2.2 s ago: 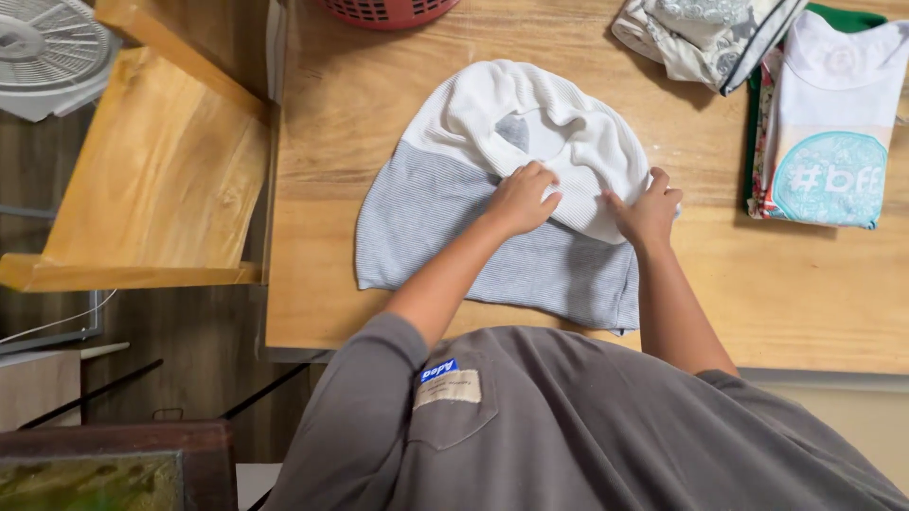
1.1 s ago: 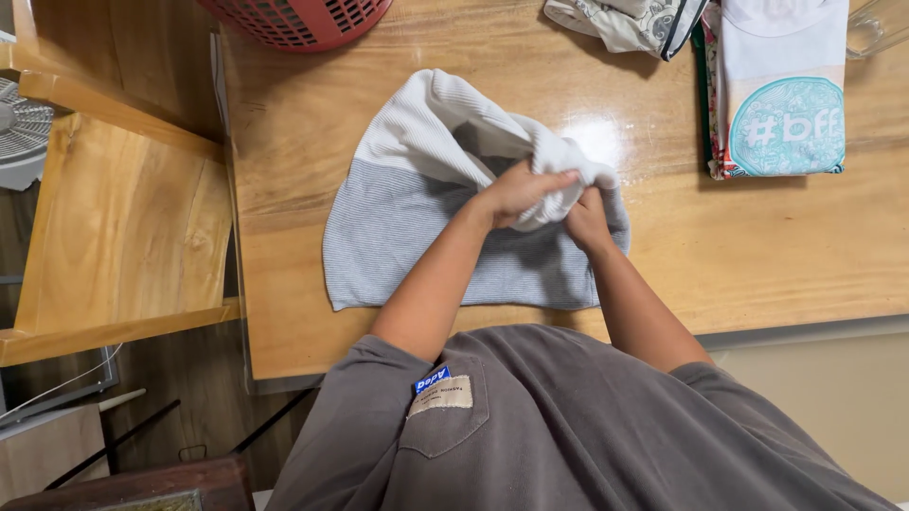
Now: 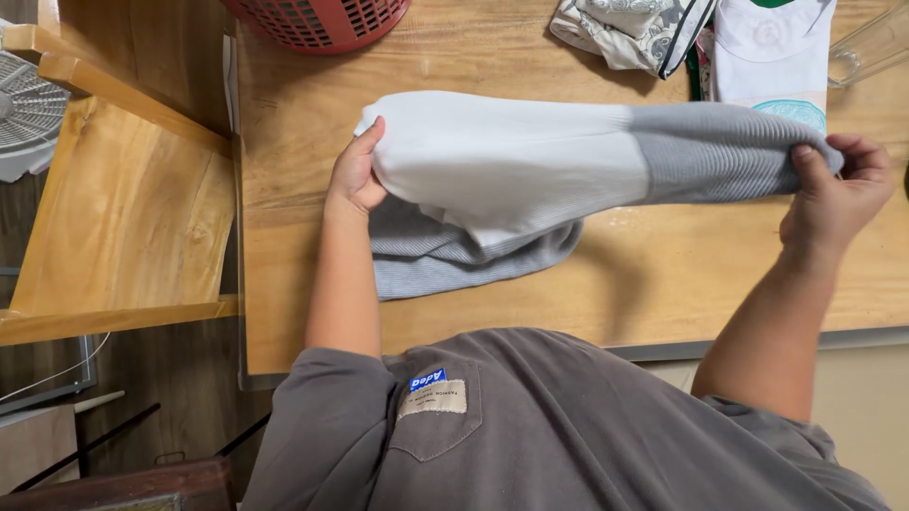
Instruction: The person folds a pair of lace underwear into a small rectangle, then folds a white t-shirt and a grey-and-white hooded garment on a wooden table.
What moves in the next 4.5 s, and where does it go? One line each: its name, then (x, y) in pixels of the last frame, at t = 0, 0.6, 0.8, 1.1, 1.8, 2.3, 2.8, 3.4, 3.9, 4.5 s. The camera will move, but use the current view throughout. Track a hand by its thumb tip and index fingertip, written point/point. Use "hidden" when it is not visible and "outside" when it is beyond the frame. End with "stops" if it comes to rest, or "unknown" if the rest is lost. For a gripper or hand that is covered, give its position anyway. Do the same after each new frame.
grey and white ribbed sweater: (525, 177) (530, 181) (487, 204) (455, 169) (545, 238) (542, 226) (540, 221) (527, 184) (543, 189) (488, 181)
left hand: (389, 121)/(412, 114) (483, 181)/(490, 174) (377, 109)/(393, 89) (415, 40)/(441, 13) (606, 330)/(621, 323) (595, 294)/(601, 281) (605, 303)/(615, 295) (401, 167)/(381, 146) (439, 214)/(432, 206) (338, 215)/(340, 224)
right hand: (779, 160)/(809, 145) (620, 180)/(613, 167) (562, 278)/(549, 264) (579, 199)/(566, 187) (515, 175)/(504, 159) (496, 194)/(485, 172) (515, 195)/(506, 166) (807, 156)/(849, 152) (598, 168)/(605, 152) (701, 236)/(687, 224)

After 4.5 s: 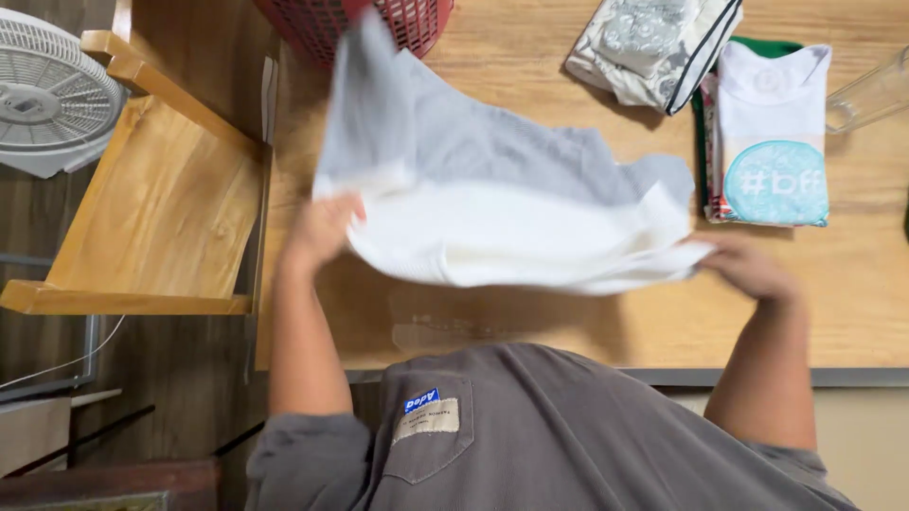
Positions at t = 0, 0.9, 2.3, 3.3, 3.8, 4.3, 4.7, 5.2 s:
grey and white ribbed sweater: (497, 192) (498, 241) (632, 15) (484, 201) (473, 187) (476, 191) (493, 189) (561, 141)
left hand: (356, 210)/(356, 219) (384, 155)/(386, 124) outside (290, 257)/(275, 243) (461, 319)/(462, 298) (460, 313)/(452, 307) (392, 189)/(398, 180) (388, 182)/(382, 172)
right hand: (694, 260)/(680, 248) (570, 163)/(580, 130) outside (570, 404)/(544, 392) (592, 213)/(605, 208) (639, 246)/(636, 231) (627, 167)/(620, 166) (788, 220)/(785, 180)

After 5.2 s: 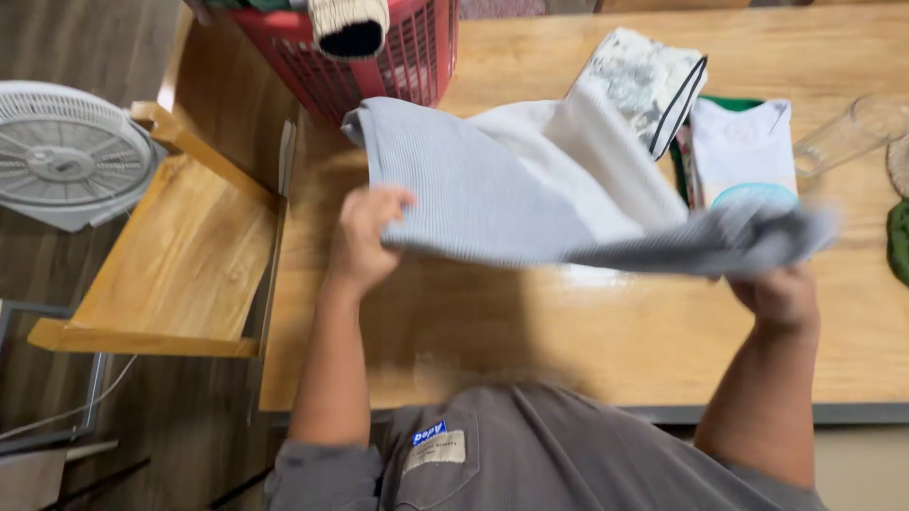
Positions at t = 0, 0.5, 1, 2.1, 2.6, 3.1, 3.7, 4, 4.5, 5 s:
grey and white ribbed sweater: (547, 192) (483, 254) (471, 241) (475, 252) (480, 245) (493, 252) (500, 188) (494, 237) (497, 252) (491, 254)
left hand: (397, 231)/(392, 221) (394, 322)/(401, 306) (391, 311)/(396, 306) (363, 303)/(368, 292) (353, 300)/(359, 289) (340, 208)/(321, 202) (354, 225)/(361, 219) (385, 314)/(388, 300) (449, 310)/(439, 278) (380, 322)/(367, 320)
right hand: (756, 254)/(748, 220) (590, 235)/(583, 234) (579, 319)/(575, 301) (618, 317)/(621, 314) (627, 280)/(619, 274) (639, 209)/(642, 209) (665, 200)/(653, 197) (605, 297)/(601, 291) (572, 310)/(593, 281) (626, 323)/(630, 318)

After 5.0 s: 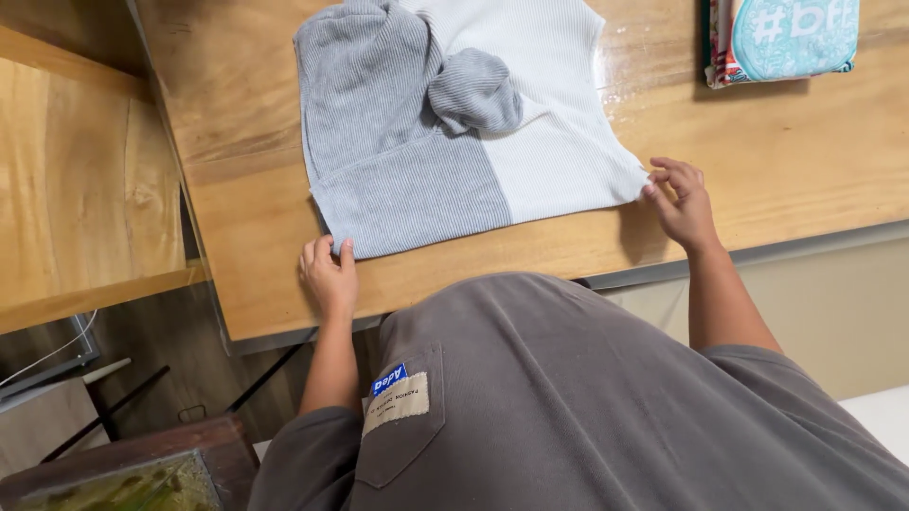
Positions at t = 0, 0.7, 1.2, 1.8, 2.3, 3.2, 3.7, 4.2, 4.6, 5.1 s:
grey and white ribbed sweater: (469, 131) (461, 105) (466, 101) (470, 124) (465, 119) stops
left hand: (348, 241)/(333, 241) (330, 183)/(307, 184) (319, 144)/(316, 148) (331, 243)/(333, 247) (331, 215)/(316, 204) (376, 171)/(390, 158) (418, 178)/(410, 168) (427, 193)/(420, 176) (382, 230)/(376, 228) (368, 178)/(361, 176)
right hand: (643, 191)/(648, 185) (660, 128)/(647, 149) (656, 78)/(670, 80) (659, 174)/(655, 173) (613, 154)/(627, 154) (460, 239)/(441, 226) (474, 188)/(466, 156) (474, 189)/(467, 156) (472, 191)/(465, 160) (492, 203)/(480, 165)

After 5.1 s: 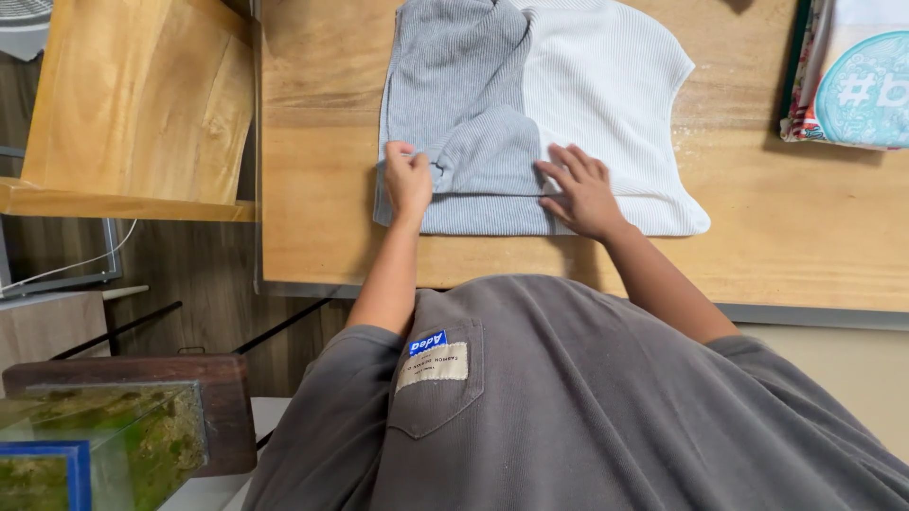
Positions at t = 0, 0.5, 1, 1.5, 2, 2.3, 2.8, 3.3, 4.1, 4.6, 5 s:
grey and white ribbed sweater: (528, 116) (522, 117) (527, 119) (529, 121) (531, 123) (531, 123) (529, 126) (530, 119) (526, 131) (532, 102) (534, 163)
left hand: (427, 158)/(420, 155) (471, 181)/(458, 177) (428, 145)/(424, 156) (459, 191)/(445, 187) (391, 138)/(384, 139) (450, 189)/(429, 184) (403, 161)/(397, 152) (411, 192)/(416, 175) (448, 27)/(444, 14) outside (397, 189)/(412, 174)
right hand: (543, 204)/(540, 164) (633, 193)/(636, 181) (640, 174)/(647, 171) (628, 199)/(627, 188) (626, 199)/(628, 189) (618, 199)/(633, 195) (639, 192)/(638, 193) (617, 208)/(623, 210) (534, 18)/outside outside (593, 230)/(586, 207)

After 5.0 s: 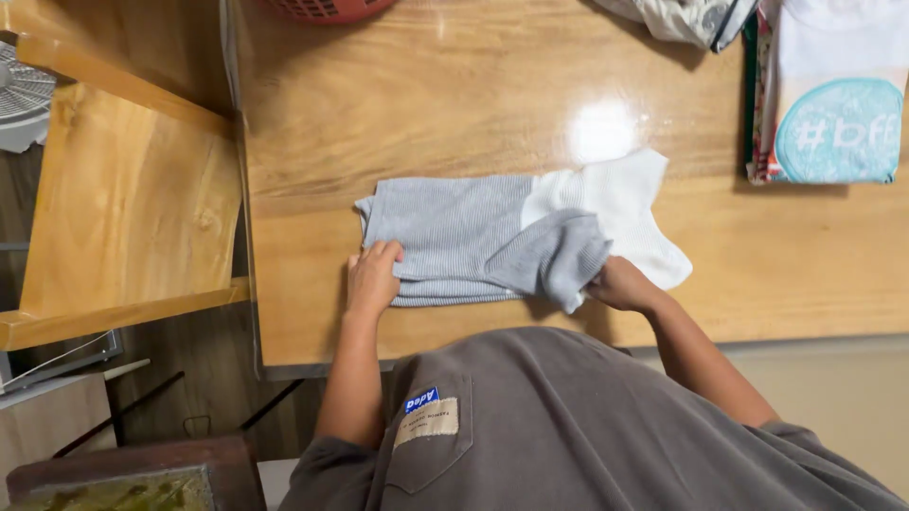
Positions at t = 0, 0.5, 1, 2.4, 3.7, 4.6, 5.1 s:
grey and white ribbed sweater: (518, 234) (521, 231) (518, 226) (506, 185) (518, 211) (527, 212) (532, 216)
left hand: (387, 272)/(400, 258) (396, 236)/(384, 241) (360, 182)/(354, 197) (401, 255)/(377, 234) (392, 219)/(365, 198) (388, 102)/(365, 103) (505, 77)/(480, 94)
right hand: (584, 291)/(575, 269) (644, 218)/(633, 214) (656, 154)/(669, 154) (580, 280)/(594, 257) (662, 192)/(668, 189) (579, 100)/(604, 91) (525, 33)/(553, 32)

